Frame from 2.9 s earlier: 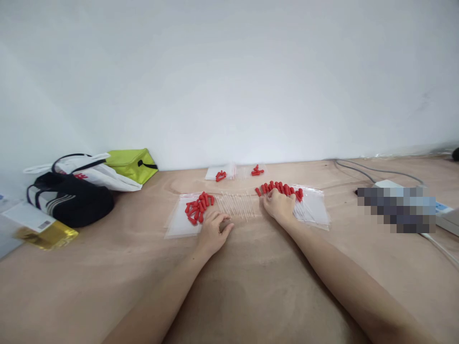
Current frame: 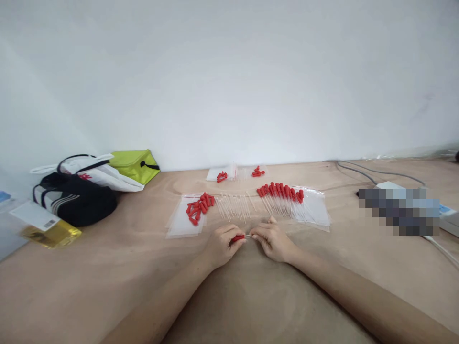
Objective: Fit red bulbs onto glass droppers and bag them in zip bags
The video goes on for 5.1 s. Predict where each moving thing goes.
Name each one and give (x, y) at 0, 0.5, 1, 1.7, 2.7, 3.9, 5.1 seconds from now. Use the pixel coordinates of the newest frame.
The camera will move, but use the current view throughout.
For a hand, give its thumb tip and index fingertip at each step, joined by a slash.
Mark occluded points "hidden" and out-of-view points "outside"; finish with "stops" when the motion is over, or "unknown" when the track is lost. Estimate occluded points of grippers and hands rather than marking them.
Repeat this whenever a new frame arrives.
red rubber bulb: (238, 238) (254, 204) (306, 195) hidden hidden hidden hidden
clear glass dropper tube: (250, 236) (266, 211) hidden hidden hidden hidden hidden
clear glass dropper tube: hidden hidden hidden (251, 203) (269, 209) (252, 233) (251, 234)
left hand: (244, 239)/(245, 240) (236, 231)/(236, 217) (234, 230)/(236, 227) (221, 217)/(220, 217) (216, 200)/(218, 200) (246, 238)/(245, 239) (245, 237)/(244, 237)
right hand: (255, 235)/(249, 239) (265, 219)/(260, 218) (302, 199)/(303, 198) (254, 201)/(256, 198) (275, 216)/(273, 218) (262, 231)/(252, 232) (258, 234)/(255, 239)

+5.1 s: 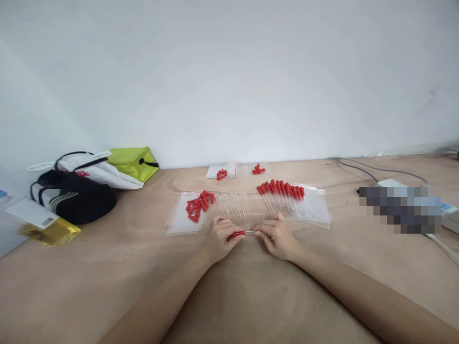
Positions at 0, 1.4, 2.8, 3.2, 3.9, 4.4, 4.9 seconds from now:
red rubber bulb: (237, 234) (270, 192) hidden hidden hidden hidden hidden
pile of red rubber bulbs: (199, 204) (199, 204) (218, 201) (221, 201) (216, 204) stops
clear glass dropper tube: hidden hidden (261, 211) (265, 210) (254, 224) (251, 227) (251, 232)
left hand: (245, 235)/(244, 235) (240, 231)/(241, 229) (218, 199)/(217, 194) (221, 197)/(222, 196) (242, 226)/(243, 225) (243, 228)/(244, 230) (245, 232)/(244, 234)
right hand: (258, 232)/(255, 237) (266, 195)/(270, 196) (267, 214)/(271, 216) (268, 212)/(270, 215) (262, 227)/(253, 226) (259, 229)/(250, 229) (259, 233)/(254, 235)

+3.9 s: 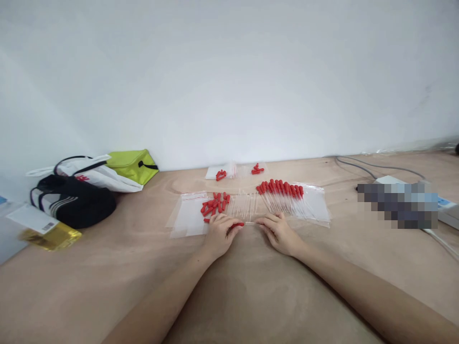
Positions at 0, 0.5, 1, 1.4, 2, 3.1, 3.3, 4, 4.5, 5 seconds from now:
red rubber bulb: (238, 224) (239, 227) (239, 232) (240, 235) (239, 228) hidden hidden hidden hidden hidden
clear glass dropper tube: (254, 224) (251, 227) (251, 232) (251, 233) (251, 228) hidden hidden hidden hidden hidden
red rubber bulb: (207, 221) (207, 221) (207, 221) (207, 221) (207, 221) (211, 221) (210, 221) (227, 222) (236, 223) (238, 225)
clear glass dropper tube: hidden hidden hidden hidden hidden hidden (255, 204) (272, 214) (252, 222) (252, 225)
left hand: (242, 226)/(243, 226) (243, 228)/(245, 230) (245, 232)/(244, 234) (246, 235)/(244, 237) (243, 230)/(241, 223) (222, 222)/(216, 219) (217, 220)/(211, 220) (231, 223)/(230, 224) (239, 224)/(240, 217) (240, 224)/(243, 224)
right hand: (262, 227)/(253, 225) (259, 229)/(251, 229) (259, 233)/(254, 235) (256, 233)/(255, 241) (254, 230)/(253, 231) (260, 199)/(262, 202) (260, 200)/(264, 204) (274, 215)/(269, 214) (261, 226)/(253, 226) (261, 228)/(252, 227)

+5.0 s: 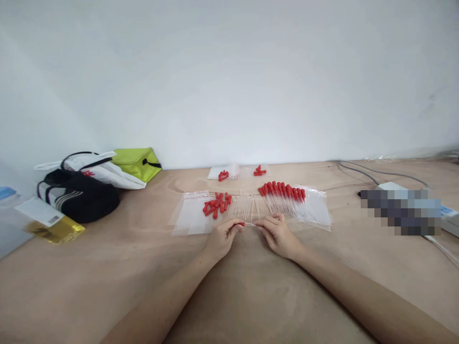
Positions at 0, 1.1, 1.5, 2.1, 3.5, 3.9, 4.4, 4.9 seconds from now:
red rubber bulb: (240, 225) (241, 237) (242, 224) (271, 193) hidden hidden hidden hidden
clear glass dropper tube: (253, 226) (251, 235) (254, 224) hidden hidden hidden hidden hidden
left hand: (241, 225)/(245, 224) (247, 239)/(248, 240) (239, 227)/(241, 219) (222, 219)/(221, 215) (242, 230)/(244, 231) (244, 230)/(245, 230) (247, 235)/(248, 238) (245, 236)/(247, 240)
right hand: (262, 229)/(253, 228) (256, 234)/(253, 240) (259, 225)/(257, 227) (272, 195)/(273, 196) (270, 229)/(260, 228) (264, 232)/(255, 232) (262, 232)/(257, 236) (268, 231)/(259, 233)

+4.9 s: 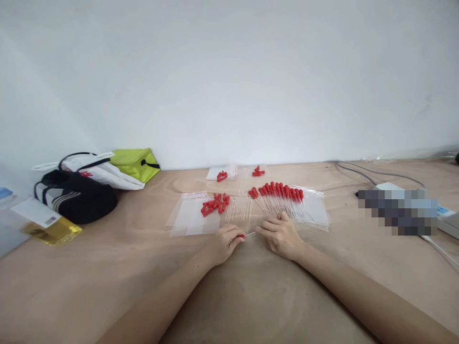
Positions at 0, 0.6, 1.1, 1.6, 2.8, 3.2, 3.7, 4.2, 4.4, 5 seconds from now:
red rubber bulb: (241, 236) (239, 234) (235, 227) (235, 226) (239, 236) (237, 230) (266, 194) hidden hidden hidden
clear glass dropper tube: (251, 233) (250, 235) (254, 221) (248, 227) (250, 235) (250, 232) hidden hidden hidden hidden
red rubber bulb: hidden hidden hidden hidden hidden hidden hidden (209, 210) (207, 212) (224, 221)
left hand: (243, 236)/(245, 241) (243, 236)/(244, 236) (241, 230)/(244, 226) (240, 228)/(242, 226) (245, 238)/(245, 240) (243, 233)/(244, 224) (227, 223)/(226, 215) (214, 211)/(212, 208) (215, 211)/(211, 209) (208, 208)/(211, 202)
right hand: (266, 231)/(257, 234) (256, 233)/(256, 246) (259, 223)/(257, 227) (255, 232)/(253, 235) (255, 234)/(251, 239) (254, 233)/(255, 236) (263, 197)/(266, 198) (251, 202)/(256, 204) (251, 206)/(256, 211) (253, 204)/(256, 206)

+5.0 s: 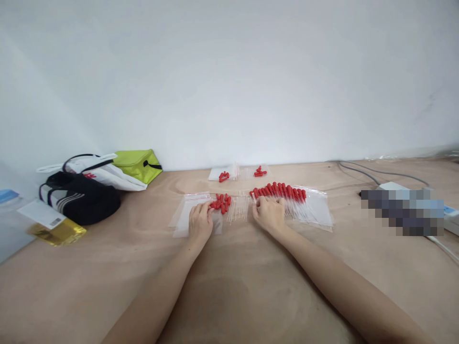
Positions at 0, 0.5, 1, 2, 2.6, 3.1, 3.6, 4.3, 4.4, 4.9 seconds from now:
red rubber bulb: (227, 221) (245, 230) (247, 226) (247, 235) (245, 240) (245, 231) (271, 195) hidden hidden hidden
clear glass dropper tube: (255, 203) (268, 222) (260, 226) (258, 234) (258, 237) (255, 231) hidden hidden hidden hidden
clear glass dropper tube: hidden hidden hidden hidden hidden hidden hidden (251, 206) (250, 207) (267, 215)
left hand: (211, 208)/(214, 202) (244, 230)/(241, 230) (246, 229)/(241, 227) (249, 235)/(254, 239) (252, 240)/(253, 242) (248, 232)/(252, 233) (241, 229)/(241, 228) (222, 210)/(218, 212) (224, 211)/(219, 213) (232, 227)/(233, 226)
right hand: (256, 204)/(259, 207) (273, 225)/(271, 226) (267, 230)/(266, 232) (264, 233)/(260, 237) (263, 235)/(262, 240) (258, 233)/(257, 236) (269, 198)/(270, 196) (253, 205)/(257, 206) (253, 204)/(257, 208) (269, 217)/(266, 220)

